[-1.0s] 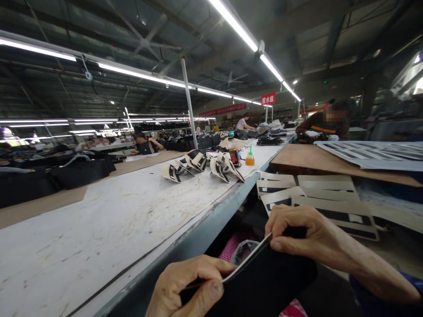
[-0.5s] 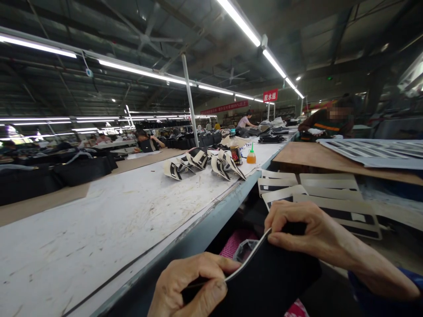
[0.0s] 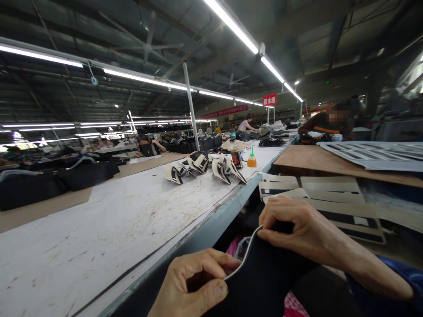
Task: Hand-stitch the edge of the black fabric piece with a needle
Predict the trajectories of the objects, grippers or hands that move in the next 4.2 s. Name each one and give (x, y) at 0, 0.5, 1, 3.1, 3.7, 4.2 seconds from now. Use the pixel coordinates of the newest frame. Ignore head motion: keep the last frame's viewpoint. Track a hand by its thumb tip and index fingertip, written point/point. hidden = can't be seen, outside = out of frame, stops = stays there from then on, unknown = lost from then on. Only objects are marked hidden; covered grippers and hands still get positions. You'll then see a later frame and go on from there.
black fabric piece with cream edge: (264, 277) (249, 270) (257, 267) (279, 275) (276, 273) (284, 272)
right hand: (260, 228)/(270, 239) (255, 229)/(268, 240) (253, 233)/(257, 243) (275, 232)/(277, 240) (271, 227)/(273, 235) (276, 227)/(278, 236)

